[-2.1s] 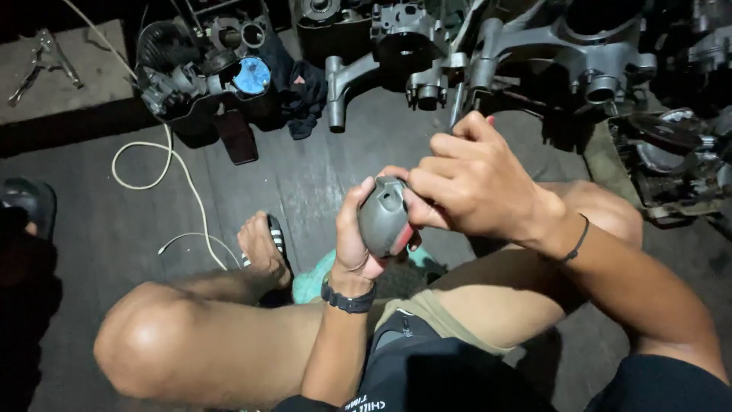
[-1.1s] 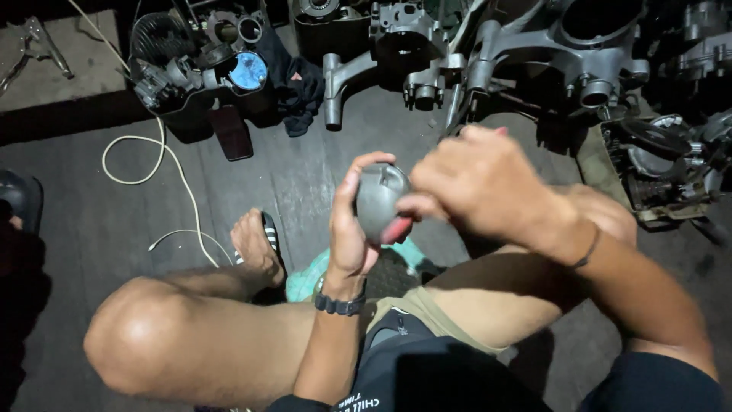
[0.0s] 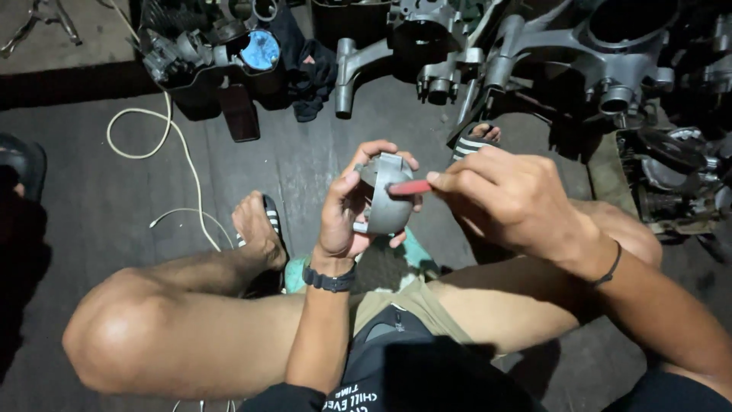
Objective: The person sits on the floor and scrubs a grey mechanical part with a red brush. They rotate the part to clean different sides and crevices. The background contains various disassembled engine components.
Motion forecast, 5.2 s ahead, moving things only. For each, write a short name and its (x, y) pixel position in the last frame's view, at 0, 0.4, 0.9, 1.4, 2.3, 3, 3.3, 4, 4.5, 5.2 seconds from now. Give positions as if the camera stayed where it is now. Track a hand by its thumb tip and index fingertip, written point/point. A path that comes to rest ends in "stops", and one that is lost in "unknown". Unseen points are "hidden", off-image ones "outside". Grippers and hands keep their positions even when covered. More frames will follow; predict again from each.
grey domed metal cover: (387, 195) (393, 193) (396, 198) (400, 201) (407, 208) (412, 208) (421, 217) (416, 221) (416, 220) (411, 216)
red-handled brush: (432, 184) (432, 205) (450, 180) (436, 209) (433, 224) (439, 210) (455, 178) (431, 201) (428, 202) (443, 199)
left hand: (349, 168)/(390, 144) (372, 180)/(397, 151) (384, 184)/(398, 149) (392, 190)/(404, 158) (388, 182)/(419, 168) (386, 188)/(418, 166) (394, 182)/(430, 174) (404, 184)/(435, 183) (403, 186)/(432, 183) (395, 175)/(430, 177)
right hand: (447, 184)/(442, 187) (427, 215)/(442, 205) (434, 194)/(464, 179) (415, 229)/(443, 208) (413, 238)/(440, 218) (417, 232)/(447, 208) (429, 189)/(470, 182) (412, 215)/(444, 191) (409, 215)/(437, 184) (423, 209)/(461, 193)

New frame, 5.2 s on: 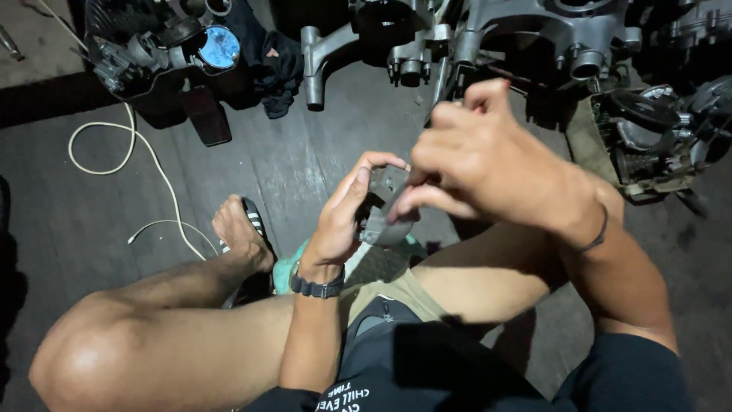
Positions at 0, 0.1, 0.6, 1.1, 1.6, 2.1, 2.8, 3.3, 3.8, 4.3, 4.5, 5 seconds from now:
grey domed metal cover: (385, 208) (377, 206) (379, 202) (376, 200) (372, 200) (368, 196) (372, 203) (367, 201) (359, 200) stops
red-handled brush: (413, 189) (394, 219) (423, 176) (402, 211) (397, 219) (416, 189) (401, 211) (402, 197) (417, 174) (394, 218) (406, 191) (414, 178)
left hand: (364, 168)/(401, 166) (364, 167)/(399, 161) (345, 161)/(387, 152) (339, 159)/(380, 149) (332, 159)/(375, 151) (327, 155)/(367, 144) (355, 190)/(389, 153) (350, 178)/(382, 155) (335, 172)/(369, 149) (346, 177)/(382, 157) (343, 173)/(381, 154) (340, 173)/(374, 152)
right hand: (394, 201)/(431, 181) (372, 234)/(411, 205) (409, 196)/(441, 174) (387, 231)/(419, 198) (379, 234)/(415, 205) (393, 204)/(437, 182) (383, 230)/(422, 201) (375, 216)/(407, 182) (397, 190)/(438, 168) (375, 242)/(410, 204) (385, 206)/(429, 181) (392, 195)/(440, 172)

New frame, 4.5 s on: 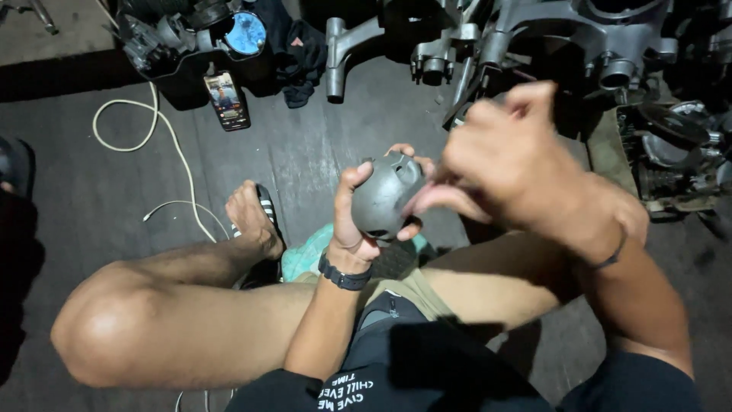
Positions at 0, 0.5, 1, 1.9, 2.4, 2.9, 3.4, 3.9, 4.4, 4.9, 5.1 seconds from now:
red-handled brush: (430, 187) (439, 174) (412, 215) (414, 212) (423, 198) (434, 175) (422, 201) (423, 199) (436, 176) (420, 205) (422, 200)
right hand: (408, 200)/(454, 177) (416, 190)/(466, 170) (398, 238)/(432, 199) (395, 230)/(431, 201) (396, 213)/(445, 190) (415, 190)/(461, 171) (402, 221)/(443, 193) (398, 216)/(442, 192) (416, 194)/(455, 172) (400, 231)/(435, 198) (397, 219)/(433, 194)

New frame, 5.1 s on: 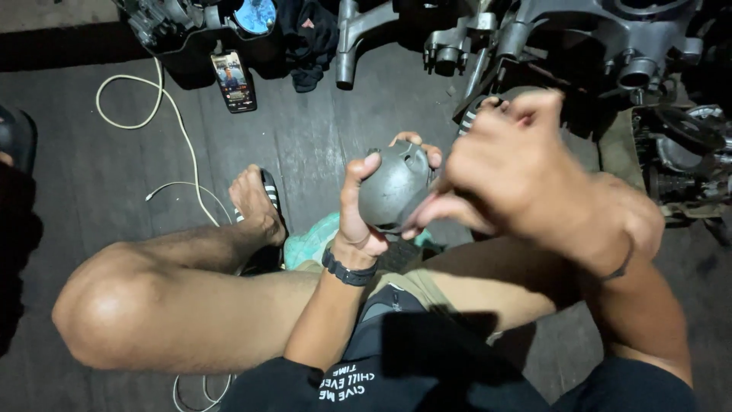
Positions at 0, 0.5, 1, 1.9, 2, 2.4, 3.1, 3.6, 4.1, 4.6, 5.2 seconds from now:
red-handled brush: (435, 196) (453, 170) (436, 194) (438, 189) (450, 178) (426, 206) (441, 189) (422, 218) (454, 179) (440, 196) (441, 194)
right hand: (408, 214)/(447, 189) (429, 188)/(478, 167) (415, 216)/(454, 187) (417, 207)/(453, 183) (426, 199)/(472, 174) (405, 223)/(442, 192) (414, 207)/(458, 184) (400, 234)/(441, 202) (429, 202)/(480, 177) (413, 221)/(457, 191) (415, 213)/(456, 186)

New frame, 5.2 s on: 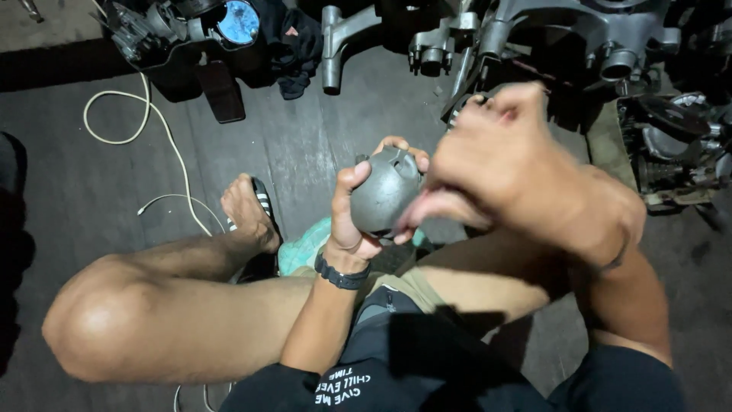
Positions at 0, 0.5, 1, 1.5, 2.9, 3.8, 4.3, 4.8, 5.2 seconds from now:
red-handled brush: (427, 193) (412, 215) (444, 166) (427, 193) (417, 204) (452, 157) (455, 153) (458, 167) (459, 153)
left hand: (363, 165)/(399, 146) (363, 166)/(398, 144) (363, 168)/(396, 143) (364, 168)/(395, 145) (365, 167)/(404, 149) (365, 164)/(406, 145) (355, 161)/(403, 138) (332, 151)/(405, 143) (372, 167)/(411, 141)
right hand: (402, 214)/(441, 185) (394, 234)/(425, 201) (420, 186)/(460, 165) (404, 218)/(435, 181) (396, 227)/(420, 179) (427, 188)/(470, 152) (464, 162)/(456, 138) (437, 178)/(458, 163) (426, 174)/(468, 152)

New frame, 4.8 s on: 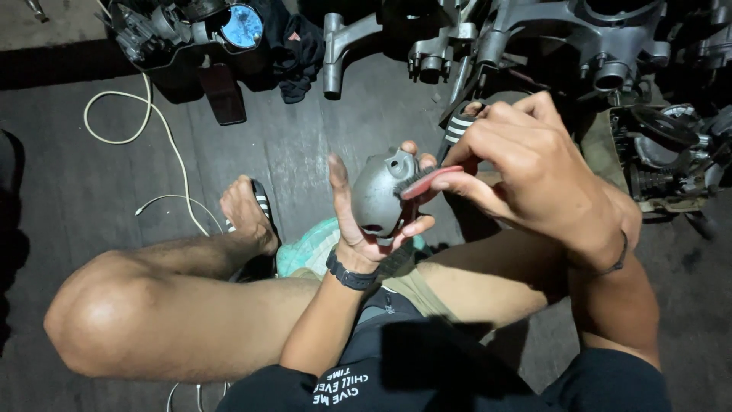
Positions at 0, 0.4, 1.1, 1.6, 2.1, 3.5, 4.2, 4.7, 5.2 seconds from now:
grey domed metal cover: (382, 195) (389, 193) (392, 186) (396, 183) (399, 174) (387, 172) (388, 177) (380, 174) (387, 176)
red-handled brush: (456, 171) (458, 157) (443, 181) (449, 166) (452, 159) (440, 131) (428, 166) (442, 133) (448, 130)
left hand: (330, 154)/(404, 147) (370, 170)/(410, 145) (364, 161)/(404, 137) (352, 146)/(399, 135) (362, 144)/(402, 122) (340, 136)/(395, 109) (358, 149)/(403, 117) (343, 145)/(394, 113) (353, 145)/(404, 118)
right hand: (436, 181)/(456, 167) (425, 177)/(466, 156) (417, 206)/(456, 180) (423, 185)/(463, 163) (428, 172)/(463, 158) (421, 154)/(455, 118) (414, 166)/(443, 158) (425, 158)/(453, 117) (463, 129)/(462, 113)

